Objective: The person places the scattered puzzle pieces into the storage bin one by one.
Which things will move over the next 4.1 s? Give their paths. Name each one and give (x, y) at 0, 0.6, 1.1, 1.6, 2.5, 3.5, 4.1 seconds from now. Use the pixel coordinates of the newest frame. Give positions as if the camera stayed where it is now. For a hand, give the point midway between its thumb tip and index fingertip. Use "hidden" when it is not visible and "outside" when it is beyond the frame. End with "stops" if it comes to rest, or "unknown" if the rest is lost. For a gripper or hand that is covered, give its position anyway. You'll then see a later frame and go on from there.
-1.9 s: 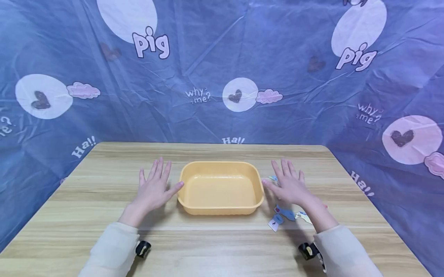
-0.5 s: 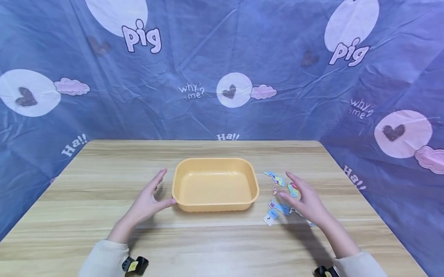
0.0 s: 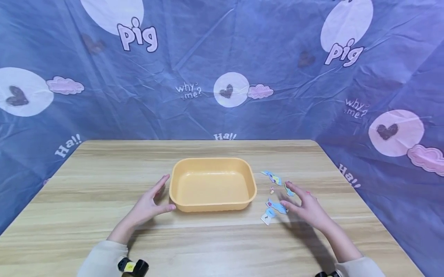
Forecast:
light blue puzzle piece with pink end: (277, 206) (277, 206) (277, 206) (277, 206) (277, 205) (280, 199) (276, 191)
right hand: (289, 194) (290, 207) (288, 211) (287, 212) (288, 210) (291, 204) (288, 197)

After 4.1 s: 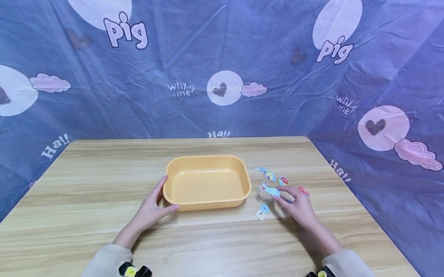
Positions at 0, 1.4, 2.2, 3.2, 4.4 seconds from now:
light blue puzzle piece with pink end: (270, 190) (249, 166) (222, 154) (195, 158) (187, 164)
right hand: (282, 195) (260, 169) (233, 156) (204, 159) (194, 166)

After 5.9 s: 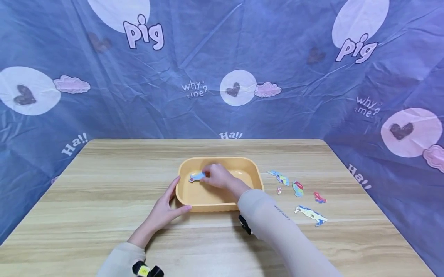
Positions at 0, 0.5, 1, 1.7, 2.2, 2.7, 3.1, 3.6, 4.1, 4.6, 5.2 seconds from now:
right hand: (204, 180) (205, 182) (206, 182) (204, 175) (200, 171) (205, 167) (214, 166) (231, 168) (265, 175) (289, 190) (292, 200)

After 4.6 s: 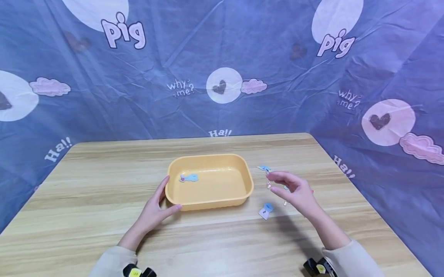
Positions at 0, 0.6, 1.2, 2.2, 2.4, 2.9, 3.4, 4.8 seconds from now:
white and blue puzzle piece: (266, 211) (266, 211) (266, 211) (266, 211) (266, 210) (265, 210) (268, 203) (282, 185)
right hand: (276, 184) (280, 193) (277, 204) (273, 209) (273, 210) (274, 209) (277, 204) (295, 185)

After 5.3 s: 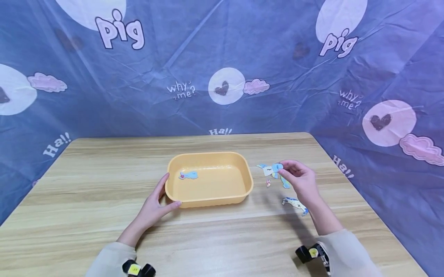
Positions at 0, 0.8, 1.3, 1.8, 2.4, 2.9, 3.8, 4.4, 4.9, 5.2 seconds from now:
white and blue puzzle piece: (273, 169) (248, 157) (244, 159) (234, 157) (224, 159) (217, 161) (213, 168) (212, 172) (212, 177) (212, 177)
right hand: (288, 169) (259, 155) (253, 156) (244, 154) (232, 156) (225, 159) (219, 166) (217, 170) (216, 174) (217, 174)

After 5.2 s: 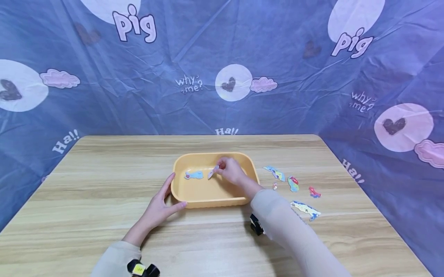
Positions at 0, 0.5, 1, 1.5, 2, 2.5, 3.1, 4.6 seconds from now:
right hand: (219, 170) (221, 173) (222, 171) (222, 165) (225, 160) (227, 155) (236, 149) (286, 155)

